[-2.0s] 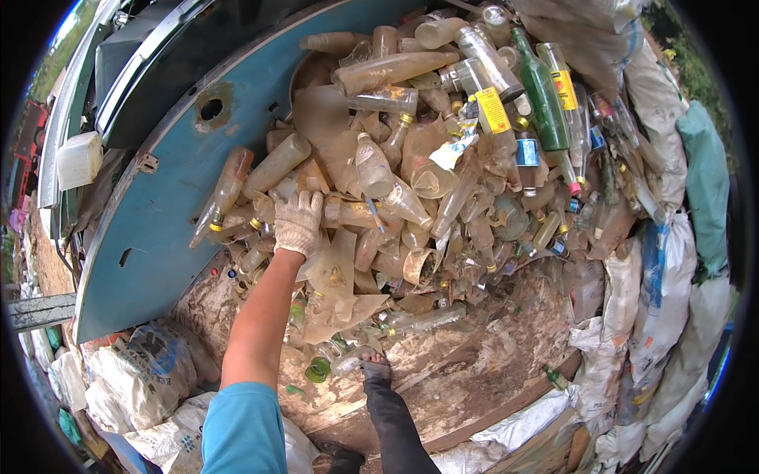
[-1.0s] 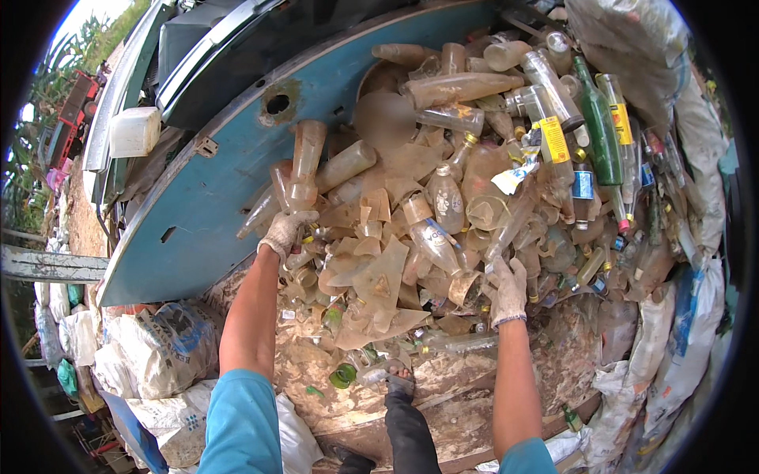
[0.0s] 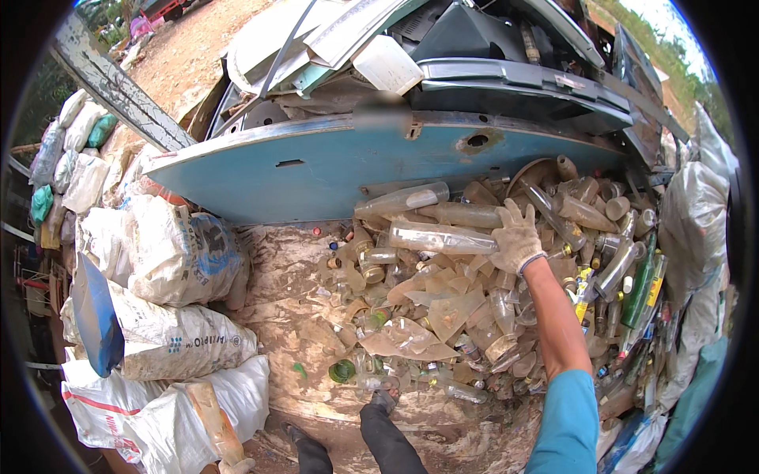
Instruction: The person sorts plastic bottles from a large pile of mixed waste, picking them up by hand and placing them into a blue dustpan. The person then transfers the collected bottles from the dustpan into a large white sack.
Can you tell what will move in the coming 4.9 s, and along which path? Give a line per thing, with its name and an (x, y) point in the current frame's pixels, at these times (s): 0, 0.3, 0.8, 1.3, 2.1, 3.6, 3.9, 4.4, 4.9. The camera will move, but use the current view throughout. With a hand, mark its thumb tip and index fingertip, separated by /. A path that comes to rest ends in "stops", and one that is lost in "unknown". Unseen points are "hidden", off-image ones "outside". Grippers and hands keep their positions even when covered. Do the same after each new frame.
dirty brownish bottle with yellow label: (215, 421) (219, 451) (154, 473) (156, 449) hidden hidden hidden hidden hidden
long dusty clear bottle: (441, 238) (434, 228) hidden hidden (158, 459) hidden hidden hidden hidden
plain white woven sack: (199, 415) (199, 415) (199, 415) (199, 415) (213, 415) (238, 386) (231, 387) (221, 374) (221, 374)
left hand: (250, 459)/(249, 460) outside outside (173, 473)/(167, 464) outside (154, 446)/(161, 449) (154, 451)/(163, 456) outside outside
right hand: (493, 259)/(502, 242) (474, 258)/(485, 239) (431, 324)/(445, 304) outside outside/(172, 454) (209, 362)/(212, 361) (183, 398)/(186, 400) unknown

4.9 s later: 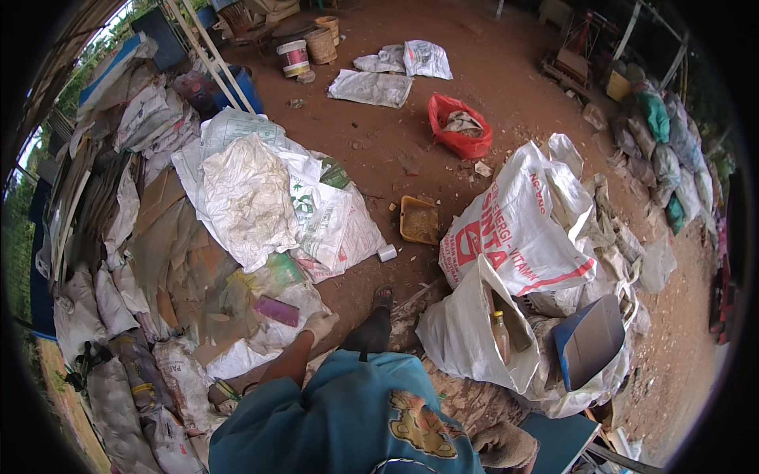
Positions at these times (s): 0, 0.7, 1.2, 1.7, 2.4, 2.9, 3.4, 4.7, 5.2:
white sack with blue print: (247, 199) (247, 199) (251, 197) (220, 182) (246, 194) (273, 257) (285, 373) (307, 382) (283, 405)
left hand: (337, 316)/(332, 323) (326, 264)/(322, 271) (284, 256)/(288, 258) (251, 238)/(241, 241) (277, 213)/(270, 225) (299, 309)/(297, 312) (315, 410)/(307, 402) (342, 367)/(343, 367) (338, 393)/(329, 432)
right hand: (475, 436)/(475, 428) (448, 327)/(449, 327) (406, 247)/(413, 245) (375, 238)/(378, 230) (279, 192)/(273, 206) (263, 209)/(267, 213) (310, 316)/(296, 313) (262, 362)/(264, 362) (268, 386)/(274, 387)

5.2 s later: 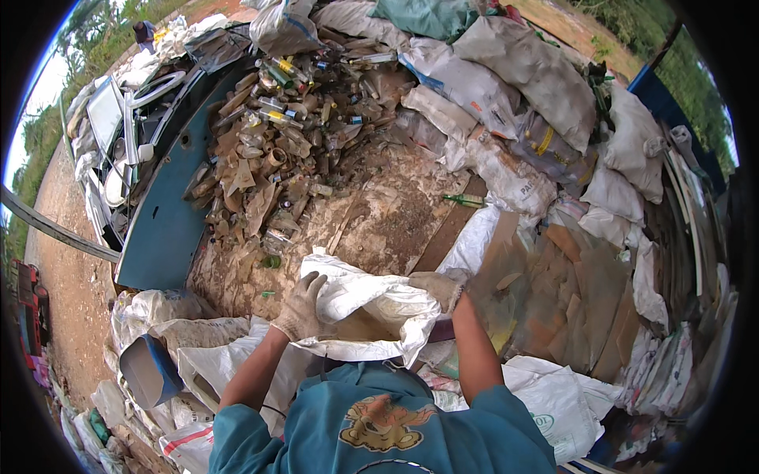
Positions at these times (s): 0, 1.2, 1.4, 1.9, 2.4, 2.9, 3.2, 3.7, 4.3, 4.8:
white sack with blue print: (368, 310) (334, 243) (347, 208) (366, 149) (380, 171) (380, 164) (369, 127) (360, 111) (325, 155) (327, 143)
left hand: (331, 325)/(322, 276) (299, 243)/(298, 235) (343, 217)/(340, 198) (381, 155)/(372, 155) (310, 200)/(308, 204) (332, 183)/(330, 185) (347, 161)/(317, 150) (342, 120)/(339, 125) (318, 163)/(307, 185) (330, 154)/(323, 169)
right hand: (408, 290)/(402, 290) (360, 202)/(363, 208) (338, 150)/(341, 147) (392, 142)/(393, 148) (419, 145)/(417, 139) (412, 124)/(409, 129) (388, 89)/(386, 95) (393, 112)/(407, 95) (362, 141)/(372, 137) (351, 120)/(359, 111)

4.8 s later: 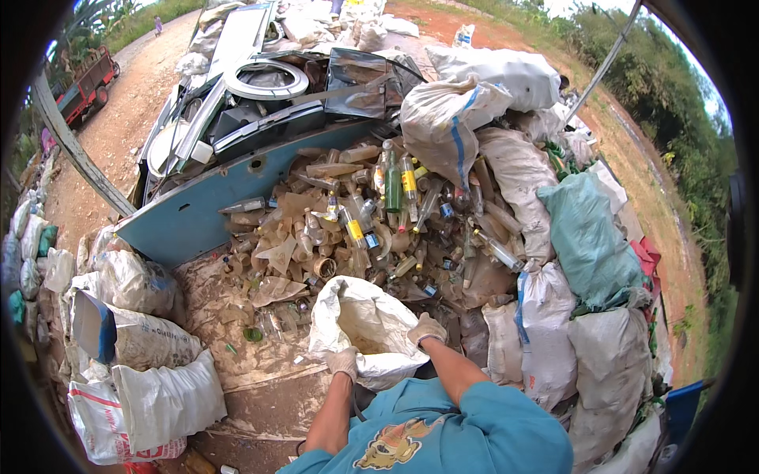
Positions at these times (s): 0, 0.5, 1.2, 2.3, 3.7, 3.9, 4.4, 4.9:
white sack with blue print: (365, 332) (381, 310) (407, 294) (411, 299) (408, 303) (412, 302) (411, 310) (416, 301)
green bottle and yellow-labelled bottle pair: (400, 185) (400, 185) (399, 180) (393, 177) (413, 297) (402, 305) (409, 283) (409, 283)
left hand: (357, 349)/(341, 349) (378, 334)/(358, 336) (416, 314)/(397, 319) (426, 316)/(405, 323) (422, 319)/(406, 320) (415, 321)/(402, 321) (419, 330)/(394, 337) (411, 326)/(412, 327)
right hand: (407, 333)/(427, 320) (390, 207)/(406, 200) (388, 199)/(404, 189) (383, 201)/(399, 188) (415, 321)/(414, 324) (414, 331)/(405, 326) (429, 319)/(419, 313) (439, 215)/(448, 208)

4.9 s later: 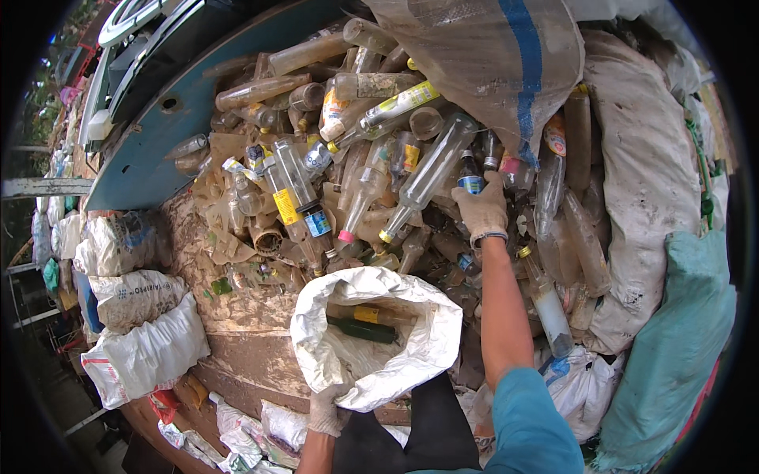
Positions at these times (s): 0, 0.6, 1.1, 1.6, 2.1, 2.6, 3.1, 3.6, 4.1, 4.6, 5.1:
white sack with blue print: (375, 335) (380, 317) (381, 314) (374, 314) (382, 314) (383, 317) (386, 317) (386, 315) (381, 321) stops
small dark bottle with blue label: (471, 178) (414, 270) (370, 330) (370, 330) (370, 330) (370, 330) (370, 330) hidden hidden hidden hidden
large clear bottle with yellow cap: (432, 172) (432, 172) (397, 270) hidden hidden hidden hidden hidden hidden hidden hidden
clear bottle with pink cap: (366, 192) (366, 192) (366, 192) (366, 192) (389, 227) hidden hidden hidden hidden hidden hidden
broken brownish bottle piece: hidden hidden hidden hidden (374, 226) (374, 226) (378, 228) (375, 327) hidden hidden hidden
left hand: (343, 384)/(348, 381) (349, 349)/(344, 340) (344, 348)/(340, 334) (351, 350)/(342, 337) (351, 348)/(343, 334) (352, 353)/(340, 338) (353, 353)/(343, 340) (359, 350)/(347, 337) (323, 294)/(296, 289) (314, 191)/(285, 193) (309, 191)/(274, 167)
right hand: (461, 193)/(488, 175) (396, 267)/(408, 255) (416, 312)/(421, 286) (367, 230)/(412, 193) (391, 272)/(410, 236) (388, 332)/(378, 321) (396, 222)/(397, 213) (393, 322)/(396, 314) (321, 242)/(350, 202) (315, 227)/(340, 189) (312, 243)/(325, 198)

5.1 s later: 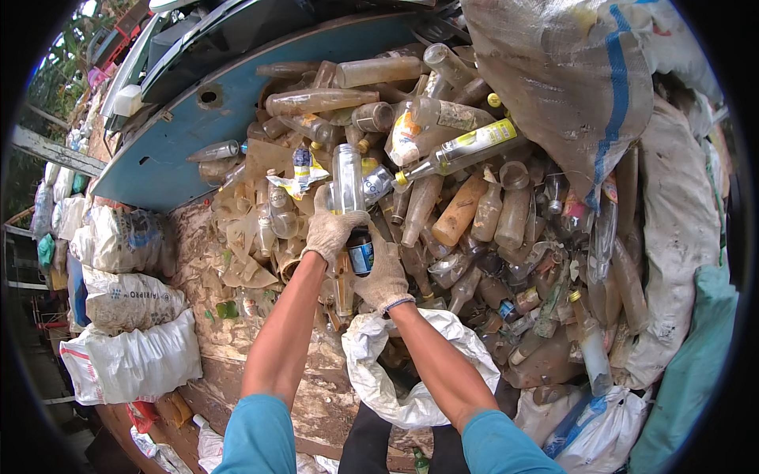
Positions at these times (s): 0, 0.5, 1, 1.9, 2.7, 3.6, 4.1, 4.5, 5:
white sack with blue print: (413, 367) (413, 367) (413, 367) (413, 367) (408, 365) (421, 365) (419, 363) (404, 363) (438, 367)
clear bottle and yellow-labelled bottle pair: (342, 201) (407, 351) (420, 355) (420, 355) hidden hidden hidden hidden hidden
small dark bottle with blue label: (361, 255) (448, 362) hidden hidden hidden hidden hidden hidden hidden
small dirty clear bottle: (451, 268) (451, 268) (451, 268) (459, 253) hidden hidden hidden hidden hidden
dirty bottle with yellow cap: (464, 289) (464, 289) (464, 289) (472, 300) (411, 357) (441, 355) hidden hidden hidden
bottle with pale label and yellow cap: (592, 346) (592, 346) (592, 346) (592, 346) (592, 346) (525, 294) (464, 354) (405, 369) hidden
left hand: (365, 218)/(322, 188) (450, 374)/(411, 343) (426, 368)/(387, 357) (472, 266)/(450, 273) (422, 423)/(409, 411) (433, 410)/(432, 377) (379, 385)/(370, 372) (351, 378)/(338, 366) (520, 229)/(499, 197)
right hand: (357, 277)/(377, 229) (447, 376)/(443, 345) (457, 322)/(470, 304) (472, 278)/(460, 284) (441, 381)/(440, 357) (489, 306)/(508, 297) (418, 382)/(429, 351) (390, 370)/(392, 346) (520, 251)/(520, 259)

